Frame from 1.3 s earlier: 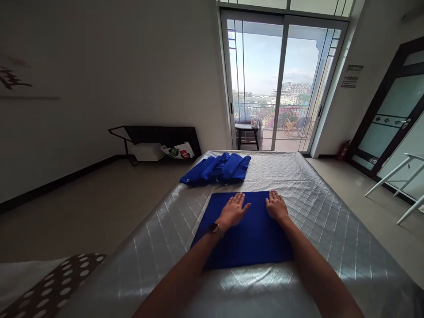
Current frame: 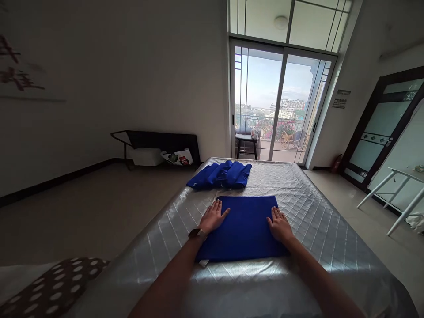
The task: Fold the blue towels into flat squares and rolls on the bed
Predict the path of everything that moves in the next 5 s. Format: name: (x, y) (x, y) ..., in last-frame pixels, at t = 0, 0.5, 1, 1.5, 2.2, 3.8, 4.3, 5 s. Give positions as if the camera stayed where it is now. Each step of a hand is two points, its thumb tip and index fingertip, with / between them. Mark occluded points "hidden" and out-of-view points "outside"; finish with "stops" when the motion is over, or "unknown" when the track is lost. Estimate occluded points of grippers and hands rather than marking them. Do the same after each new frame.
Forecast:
blue towel: (245, 226) (245, 226) (245, 226) (244, 225) (245, 226) (288, 244) (280, 165) (276, 175)
left hand: (227, 207)/(219, 201) (266, 220)/(265, 210) (211, 232)/(207, 220) (206, 259)/(206, 258) (210, 262)/(208, 258) (205, 221)/(218, 212) (255, 146)/(254, 149) (258, 186)/(259, 188)
right hand: (267, 216)/(271, 207) (268, 217)/(270, 208) (268, 217)/(270, 207) (288, 258)/(279, 257) (287, 245)/(281, 249) (368, 225)/(360, 210) (313, 148)/(310, 150) (300, 187)/(296, 186)

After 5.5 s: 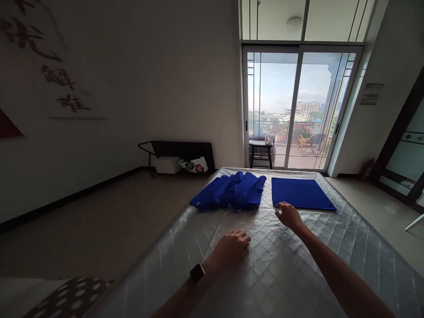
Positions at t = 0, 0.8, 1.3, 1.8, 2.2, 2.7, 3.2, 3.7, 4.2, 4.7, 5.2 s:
blue towel: (246, 190) (260, 232) outside outside outside outside (261, 290) (263, 241) (260, 269) (267, 286) (267, 286)
left hand: (246, 241)/(248, 244) (228, 233)/(230, 238) outside outside outside outside (150, 202)/(155, 196) (131, 267)/(136, 256) outside/(155, 308) outside/(161, 303) (212, 235)/(214, 223)
right hand: (277, 209)/(274, 207) (269, 228)/(273, 227) outside outside outside outside outside/(422, 209) outside/(422, 265) outside (390, 302)/(377, 297) (312, 238)/(310, 226)

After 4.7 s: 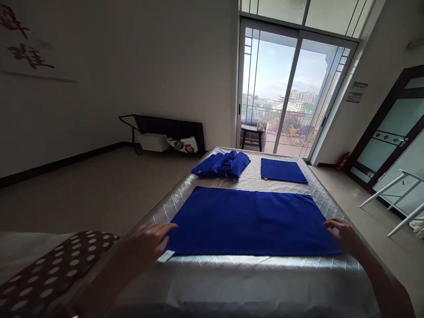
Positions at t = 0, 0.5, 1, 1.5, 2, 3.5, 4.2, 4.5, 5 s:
left hand: (171, 234)/(180, 228) (212, 195)/(212, 188) (207, 195)/(205, 188) (209, 194)/(207, 188) (208, 195)/(206, 188) (196, 186)/(196, 187) (206, 190)/(207, 185) (207, 191)/(206, 185) (210, 191)/(206, 185)
right hand: (324, 226)/(318, 226) (286, 200)/(286, 193) (299, 198)/(302, 193) (288, 194)/(289, 189) (251, 198)/(253, 190) (311, 195)/(310, 196) (283, 195)/(283, 191) (282, 196)/(283, 190) (232, 197)/(236, 189)

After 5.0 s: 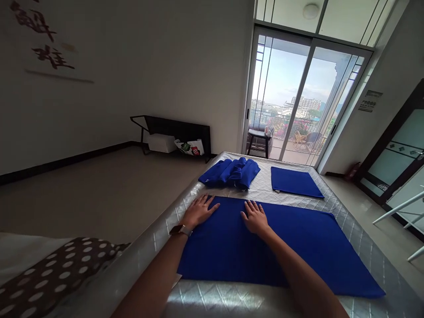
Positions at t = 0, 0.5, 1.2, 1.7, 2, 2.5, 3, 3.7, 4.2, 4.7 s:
right hand: (241, 211)/(245, 201) (316, 215)/(320, 209) (263, 210)/(264, 200) (305, 216)/(304, 209) (325, 217)/(327, 211) (302, 213)/(301, 205) (268, 212)/(270, 203) (300, 209)/(302, 201) (266, 220)/(269, 210) (328, 227)/(331, 219)

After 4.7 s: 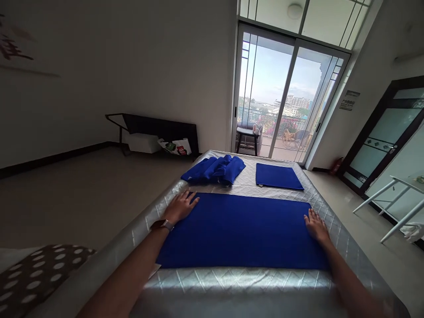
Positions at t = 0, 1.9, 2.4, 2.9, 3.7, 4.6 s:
left hand: (198, 198)/(196, 191) (192, 228)/(194, 213) (190, 229)/(193, 215) unknown
right hand: (306, 215)/(309, 208) (315, 239)/(318, 229) (242, 231)/(247, 216) (308, 232)/(314, 223) (273, 212)/(276, 203) (306, 203)/(304, 200)

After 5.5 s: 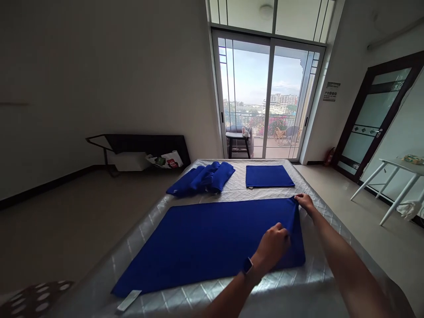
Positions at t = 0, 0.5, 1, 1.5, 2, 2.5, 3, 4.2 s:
blue towel: (222, 240) (213, 239) (201, 247) (201, 248) (195, 242) (205, 229) (228, 233) (224, 234)
left hand: (285, 236)/(289, 239) (187, 267)/(186, 267) (123, 284)/(124, 288) (128, 280)/(128, 286) (113, 271)/(117, 273) (120, 217)/(126, 218) (152, 200)/(161, 197) (176, 265)/(177, 278)
right hand: (293, 195)/(294, 196) (221, 185)/(218, 187) (170, 206)/(168, 207) (172, 205)/(171, 205) (191, 185)/(192, 187) (260, 157)/(257, 157) (287, 166)/(284, 165) (251, 235)/(246, 239)

